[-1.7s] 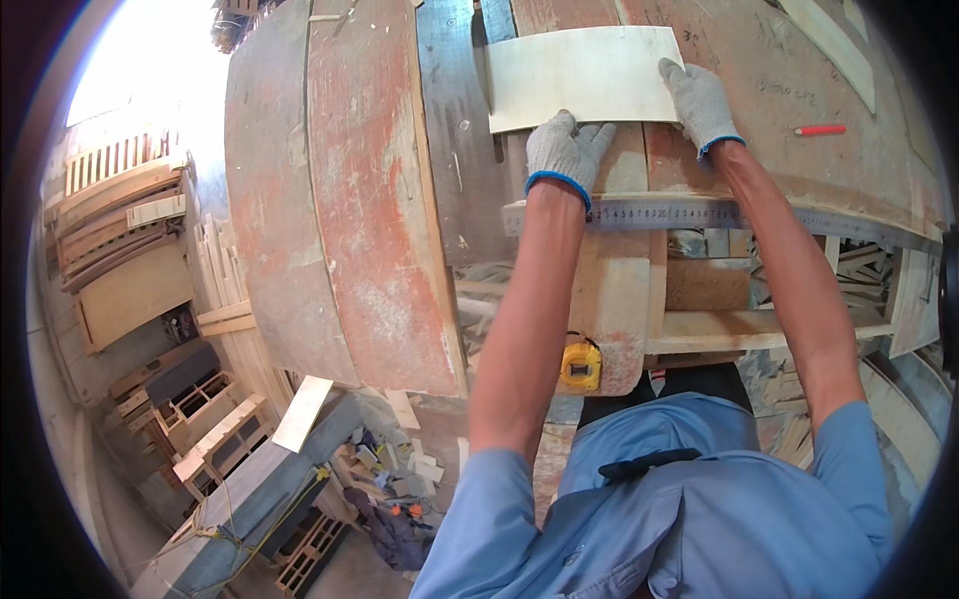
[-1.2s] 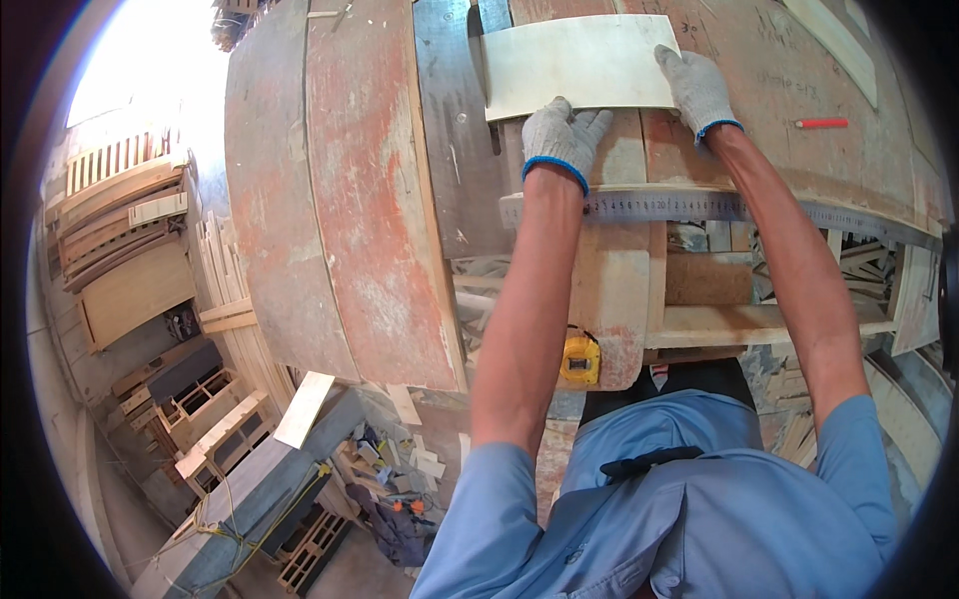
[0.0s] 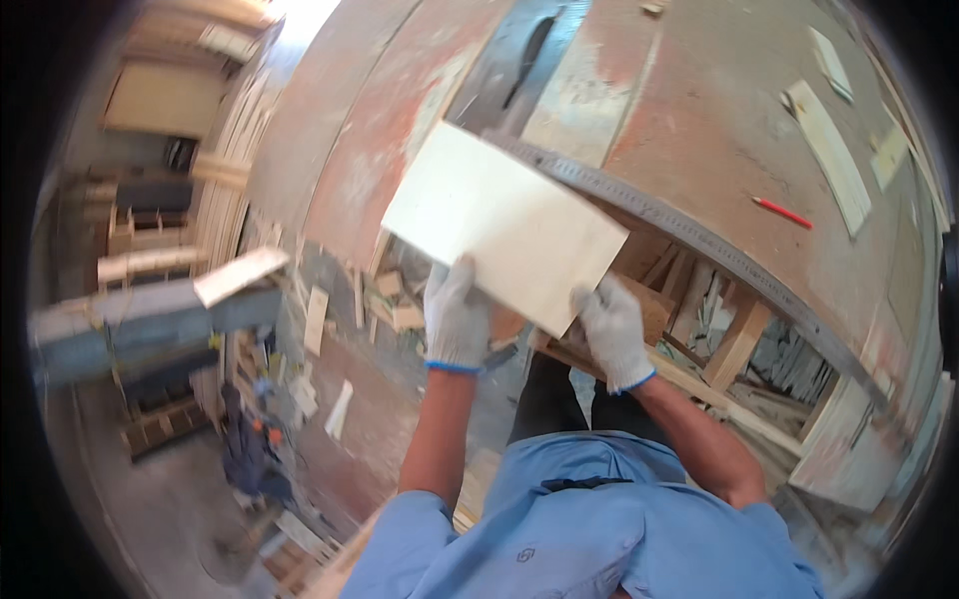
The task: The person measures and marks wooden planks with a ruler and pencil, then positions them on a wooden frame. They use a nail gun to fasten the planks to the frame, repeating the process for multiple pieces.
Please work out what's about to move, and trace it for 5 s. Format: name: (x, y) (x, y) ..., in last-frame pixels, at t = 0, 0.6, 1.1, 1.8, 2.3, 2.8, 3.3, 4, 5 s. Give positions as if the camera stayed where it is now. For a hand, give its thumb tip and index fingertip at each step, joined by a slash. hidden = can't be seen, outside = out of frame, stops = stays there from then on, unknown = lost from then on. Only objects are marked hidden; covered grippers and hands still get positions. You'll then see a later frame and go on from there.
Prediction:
pale rectangular plywood panel: (503, 226) (498, 462) (514, 525) (567, 593) outside outside outside outside outside
left hand: (473, 253)/(478, 231) (492, 487)/(491, 477) (531, 544)/(528, 534) (571, 597)/(575, 590) outside outside outside outside outside
right hand: (586, 284)/(580, 281) (538, 359)/(538, 344) (544, 278)/(530, 255) (538, 595)/(532, 588) outside outside outside outside outside

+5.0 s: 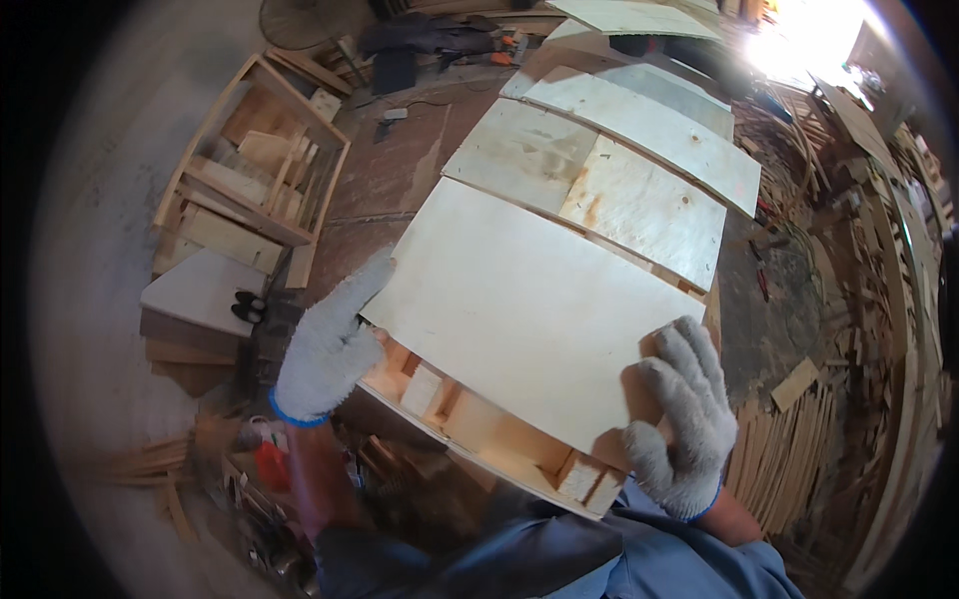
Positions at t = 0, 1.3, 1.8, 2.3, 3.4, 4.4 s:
pale rectangular plywood panel: (527, 311) (557, 291) (540, 300) (554, 311) (542, 311) (545, 312)
dark gray pneumatic nail gun: (674, 51) (674, 51) (674, 51) (674, 51) (655, 44) (800, 108)
left hand: (373, 341)/(385, 266) (392, 373)/(397, 305) (378, 354)/(407, 301) (476, 410)/(500, 336) (509, 419)/(538, 381) (510, 397)/(552, 362)
right hand: (629, 423)/(650, 365) (735, 378)/(770, 322) (700, 374)/(735, 320) (670, 372)/(707, 319) (661, 64)/(668, 44) (819, 177)/(805, 145)

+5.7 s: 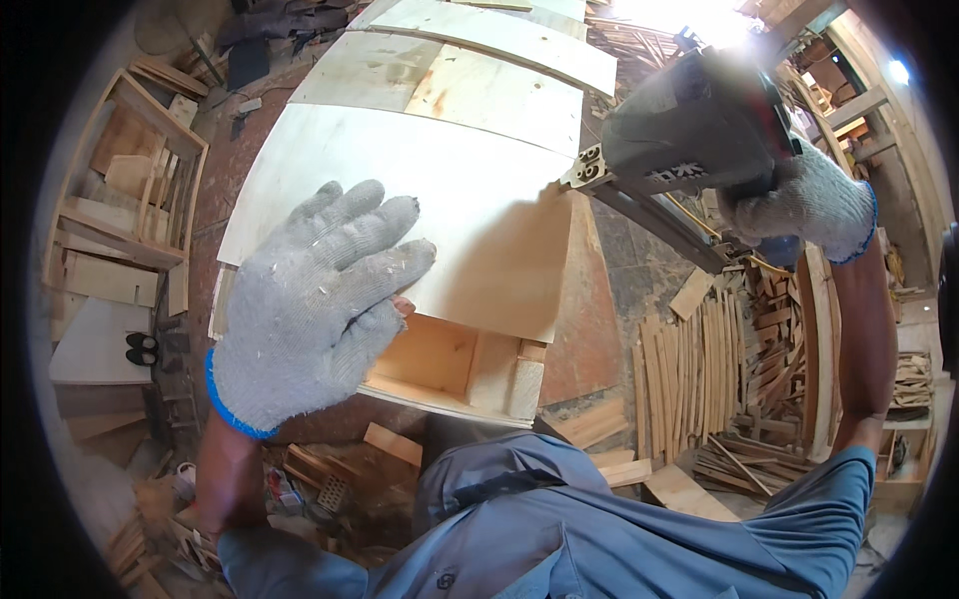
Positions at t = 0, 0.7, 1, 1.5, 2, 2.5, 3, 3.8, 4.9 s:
pale rectangular plywood panel: (412, 213) (407, 216) (410, 214) (399, 208) (357, 208) (382, 213) (386, 221) (355, 201) (368, 205)
dark gray pneumatic nail gun: (697, 150) (715, 218) (714, 250) (710, 271) (396, 25) (285, 29) (245, 78) outside (424, 132)
left hand: (380, 302)/(411, 250) (379, 298)/(415, 249) (376, 292)/(415, 245) (382, 279)/(411, 232) (424, 338)/(388, 262) (445, 333)/(411, 267) (453, 329)/(417, 265) (327, 317)/(314, 258) (262, 261)/(276, 228)
right hand: (726, 207)/(715, 180) (743, 281)/(722, 224) (757, 316)/(734, 229) (760, 310)/(737, 238) (648, 100)/(582, 69) (415, 1)/(399, 12) (381, 37)/(369, 34) outside (573, 152)/(539, 128)

